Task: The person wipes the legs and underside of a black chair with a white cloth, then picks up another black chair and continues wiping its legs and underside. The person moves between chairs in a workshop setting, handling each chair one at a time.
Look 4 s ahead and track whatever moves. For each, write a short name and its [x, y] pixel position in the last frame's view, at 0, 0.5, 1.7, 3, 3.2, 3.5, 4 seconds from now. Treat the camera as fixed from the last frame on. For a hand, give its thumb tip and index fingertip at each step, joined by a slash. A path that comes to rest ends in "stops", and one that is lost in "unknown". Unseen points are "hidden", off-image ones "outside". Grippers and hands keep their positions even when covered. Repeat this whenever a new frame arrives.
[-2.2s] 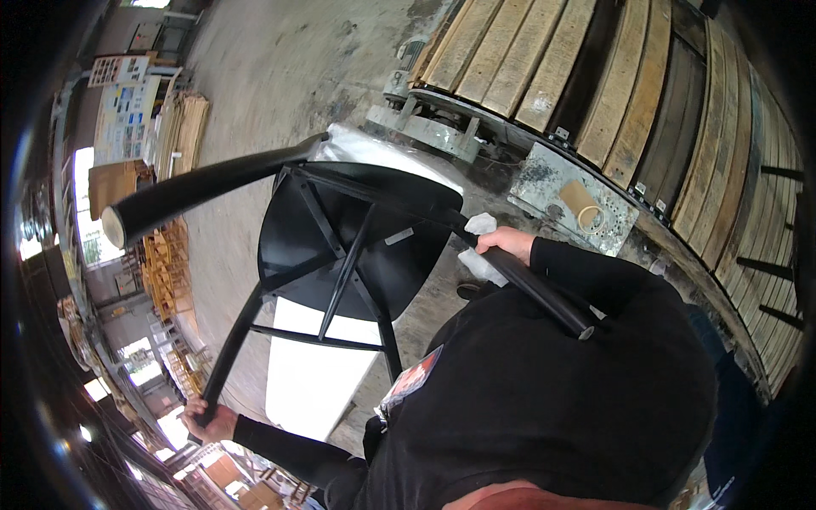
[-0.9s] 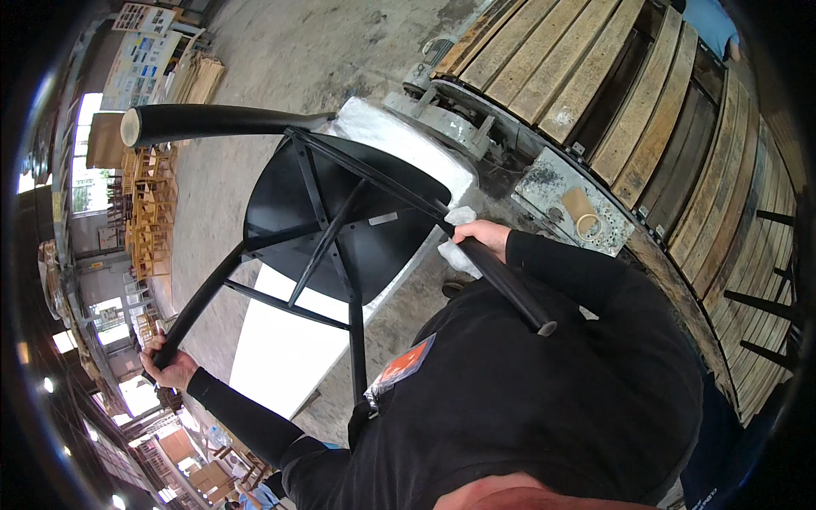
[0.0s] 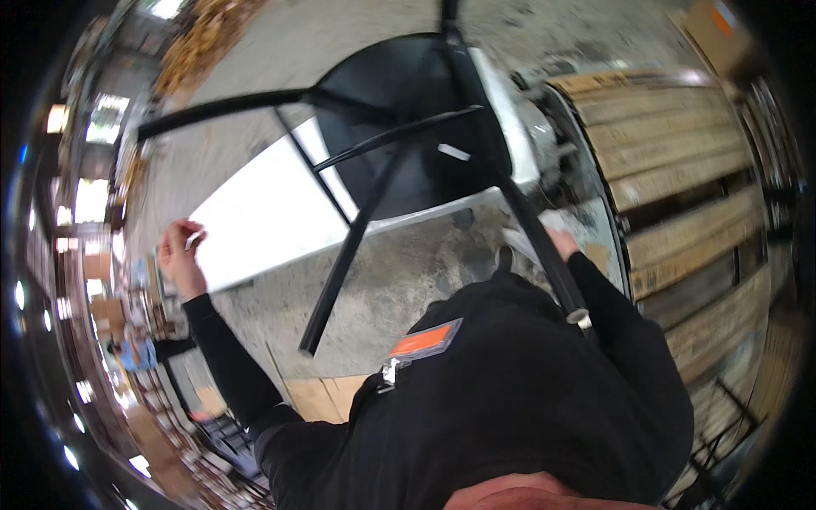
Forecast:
white cloth: [538, 235] [424, 283] [307, 407] [277, 453] [283, 451] [284, 450] [285, 444]
left hand: [171, 224]/[183, 219] [342, 374]/[352, 369] [315, 448]/[309, 432] [266, 456]/[269, 456] [262, 447]/[277, 455] [263, 435]/[274, 453] [277, 443]/[281, 445]
right hand: [540, 227]/[542, 234] [421, 292]/[428, 284] [300, 417]/[306, 415] [267, 452]/[280, 455] [279, 452]/[291, 452] stops

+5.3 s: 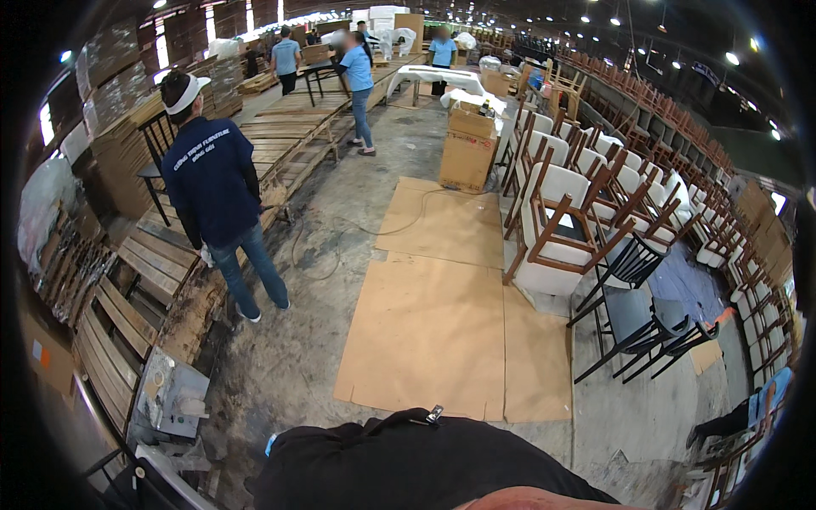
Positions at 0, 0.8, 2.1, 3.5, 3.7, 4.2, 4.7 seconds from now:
white cloth: hidden hidden hidden [350, 327] [350, 343] [358, 505] [437, 471]
left hand: [376, 438]/[373, 436] [395, 435]/[386, 446] [138, 144]/[122, 153] [259, 277]/[250, 282] [282, 298]/[275, 300] [300, 320]/[293, 317] [401, 384]/[396, 385]
right hand: [478, 440]/[485, 431] [506, 440]/[515, 432] [409, 303]/[418, 304] [341, 327]/[358, 330] [341, 343]/[358, 347] [356, 495]/[366, 504] [437, 479]/[452, 482]

